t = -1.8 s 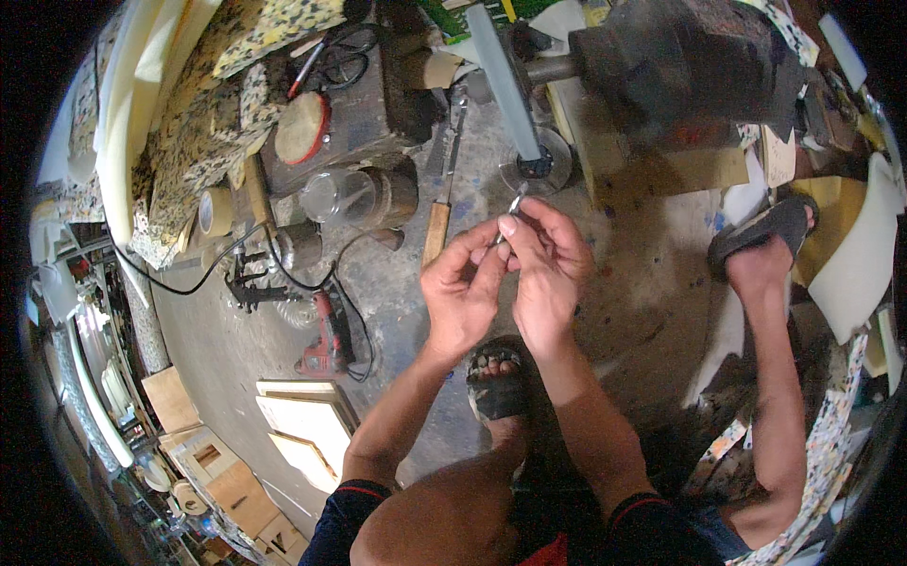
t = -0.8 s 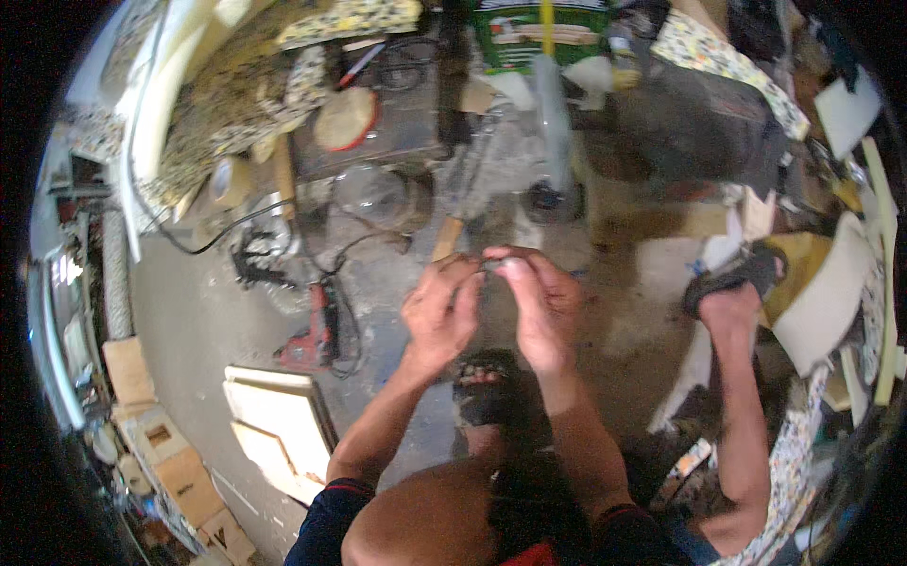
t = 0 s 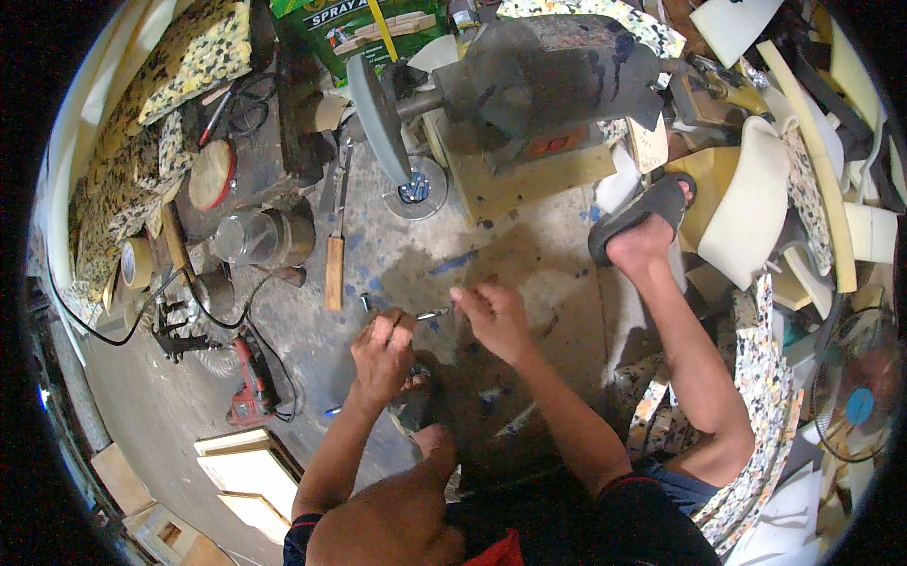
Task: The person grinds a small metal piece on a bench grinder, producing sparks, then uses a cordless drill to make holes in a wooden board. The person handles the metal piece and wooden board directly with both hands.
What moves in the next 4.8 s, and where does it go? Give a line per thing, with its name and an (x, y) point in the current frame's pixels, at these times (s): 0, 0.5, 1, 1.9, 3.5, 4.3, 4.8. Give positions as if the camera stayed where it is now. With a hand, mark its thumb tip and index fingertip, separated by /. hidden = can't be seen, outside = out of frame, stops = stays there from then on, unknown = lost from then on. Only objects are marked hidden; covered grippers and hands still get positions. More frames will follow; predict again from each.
small metal drill bit: (424, 317) (375, 303) (362, 300) (337, 309) (353, 324) (346, 314) (357, 310)
left hand: (401, 334)/(409, 320) (391, 306)/(379, 296) (365, 307)/(353, 298) (341, 322)/(339, 312) (331, 338)/(318, 309) (337, 332)/(316, 300) (336, 326)/(328, 313)
right hand: (457, 292)/(465, 300) (571, 149)/(578, 161) (568, 145)/(574, 160) (364, 325)/(354, 304) (363, 329)/(378, 315) (365, 318)/(367, 301) (377, 305)/(382, 299)

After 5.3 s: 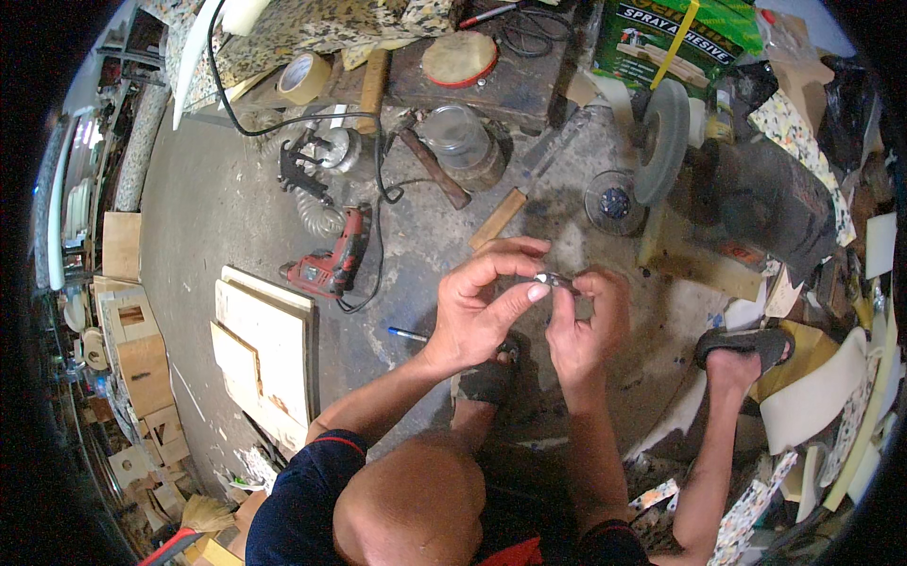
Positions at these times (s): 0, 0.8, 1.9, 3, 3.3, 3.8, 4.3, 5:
small metal drill bit: (558, 282) (557, 282) (568, 290) (496, 292) hidden hidden hidden hidden
left hand: (540, 294)/(539, 273) (541, 301)/(538, 276) (537, 291)/(542, 294) (509, 311)/(510, 316) (445, 273)/(447, 276) (347, 450)/(354, 451) (282, 480)/(296, 479) (318, 411)/(329, 416)
right hand: (564, 284)/(579, 282) (557, 281)/(576, 279) (648, 289)/(666, 277) (550, 344)/(564, 347) (560, 351)/(577, 350) (498, 331)/(515, 327) (500, 347)/(521, 333) (495, 245)/(511, 245)

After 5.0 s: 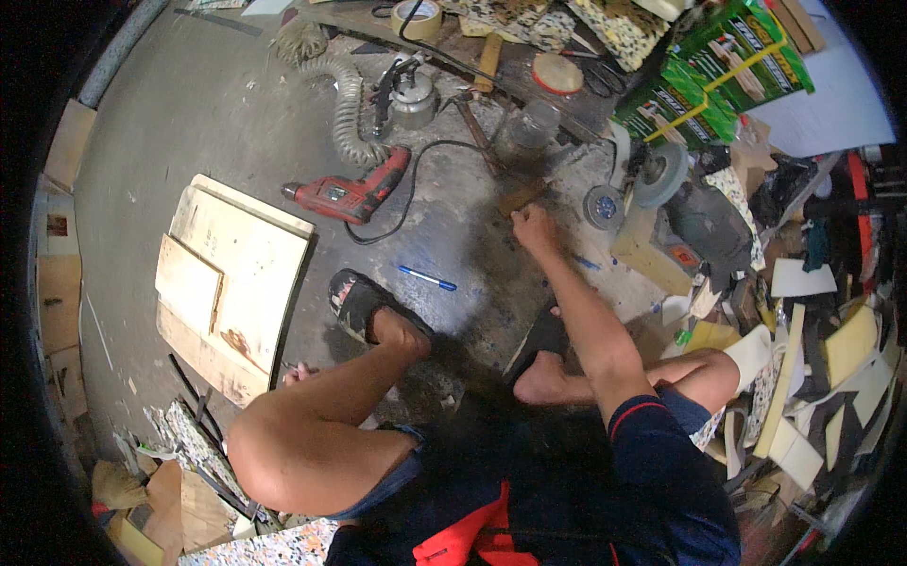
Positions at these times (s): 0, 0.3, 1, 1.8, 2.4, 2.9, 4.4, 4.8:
small metal drill bit: hidden hidden (333, 287) (421, 268) (476, 256) stops
long knife with wooden handle: (551, 177) (551, 177) (551, 177) (553, 182) (574, 231) (637, 238) (647, 234) (654, 258)
hammer with dark wooden handle: (478, 133) (478, 133) (478, 136) (469, 152) stops
left hand: (295, 351)/(304, 358) (315, 347)/(322, 356) (340, 296)/(344, 308) (440, 249)/(426, 236) (462, 211)/(450, 204) (629, 241)/(617, 193) (643, 239)/(629, 184) (647, 261)/(635, 192)
right hand: (514, 214)/(521, 219) (488, 198)/(497, 203) (475, 163)/(482, 160) (508, 197)/(544, 190) (560, 278)/(566, 267) (639, 299)/(639, 287) (657, 281)/(654, 270) (663, 323)/(663, 302)

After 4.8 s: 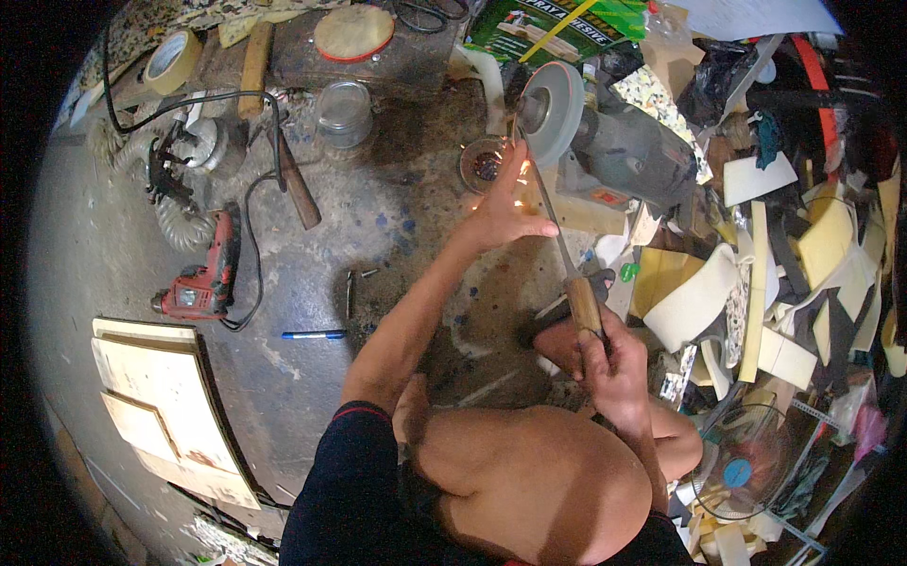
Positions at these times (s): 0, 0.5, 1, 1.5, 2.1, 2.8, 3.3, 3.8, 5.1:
long knife with wooden handle: (560, 241) (584, 295) (537, 211) (529, 166) (539, 190) (566, 266) (594, 306) (525, 249) (514, 214)
left hand: (554, 235)/(517, 142) (577, 286)/(542, 179) (534, 218)/(495, 131) (531, 187)/(498, 112) (541, 203)/(511, 121) (563, 273)/(527, 166) (567, 329)/(548, 252) (526, 239)/(504, 252) (498, 269)/(484, 271)
right hand: (588, 336)/(583, 303) (604, 400)/(608, 363) (567, 290)/(563, 265) (555, 230)/(552, 217) (566, 265)/(562, 247) (591, 356)/(586, 326) (599, 398)/(604, 362) (523, 287)/(541, 243) (493, 226)/(526, 155)

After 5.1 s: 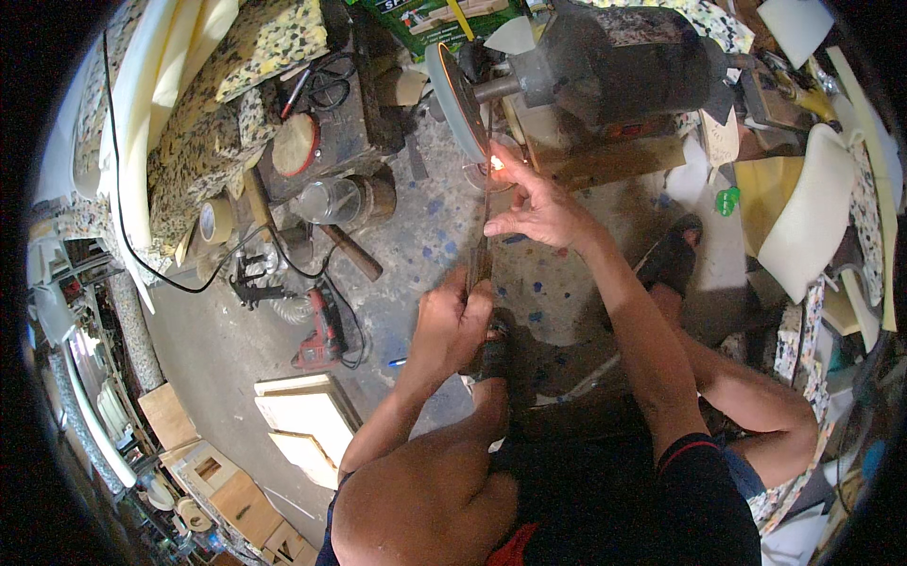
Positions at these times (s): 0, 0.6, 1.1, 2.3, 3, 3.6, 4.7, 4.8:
long knife with wooden handle: (486, 219) (478, 277) (460, 301) (485, 168) (484, 218) (481, 279) (452, 183) (444, 179)
left hand: (483, 285)/(482, 286) (471, 347)/(474, 323) (445, 378)/(448, 360) (487, 216)/(482, 215) (485, 276)/(477, 276) (478, 351)/(477, 331) (476, 213)/(453, 211) (470, 208)/(448, 206)
right hand: (485, 234)/(493, 142) (480, 253)/(492, 158) (472, 301)/(485, 205) (492, 178)/(492, 114) (486, 212)/(488, 130) (489, 250)/(491, 163) (497, 301)/(503, 291) (495, 298)/(501, 289)

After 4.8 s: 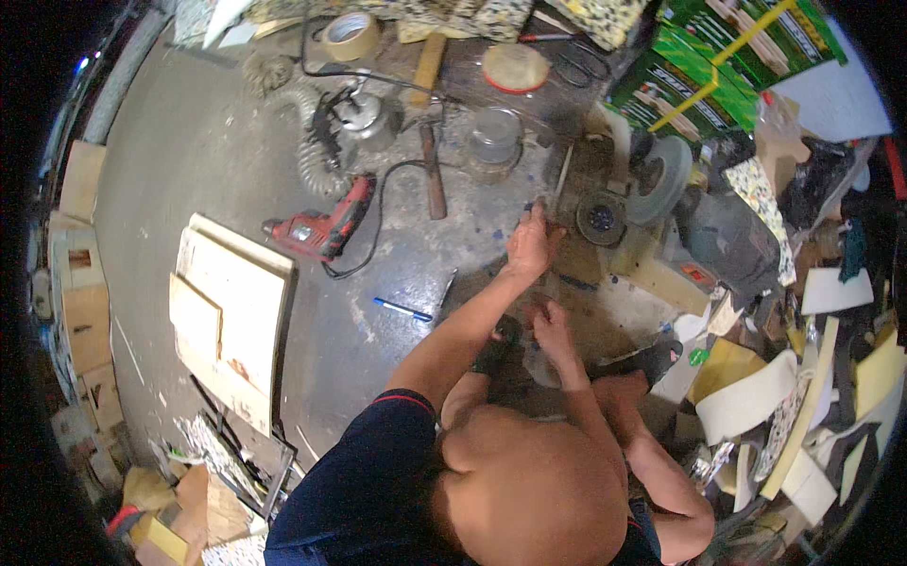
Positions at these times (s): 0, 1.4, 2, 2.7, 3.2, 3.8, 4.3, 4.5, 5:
small metal drill bit: (448, 289) (448, 289) (455, 285) (461, 282) (448, 288) (448, 280) (446, 276) (445, 273) (439, 260)
long knife with wooden handle: (557, 195) (547, 211) (547, 211) (547, 211) (547, 211) (547, 211) (547, 211) (547, 211) hidden
red electric drill: (322, 226) (322, 226) (322, 226) (342, 227) (339, 226) (279, 305) (152, 390) (144, 452) outside
left hand: (556, 230)/(539, 215) (286, 410)/(290, 409) (360, 324)/(359, 333) (309, 211)/(311, 233) (298, 213)/(301, 217) (223, 287)/(233, 283) (90, 386)/(84, 359) (81, 439)/(72, 407) unknown
right hand: (522, 309)/(524, 305) (485, 299)/(490, 298) (451, 286)/(469, 292) (462, 299)/(472, 290) (456, 280)/(474, 273) (459, 281)/(471, 274) (447, 278)/(458, 271) (433, 277)/(438, 276) (444, 228)/(432, 240)

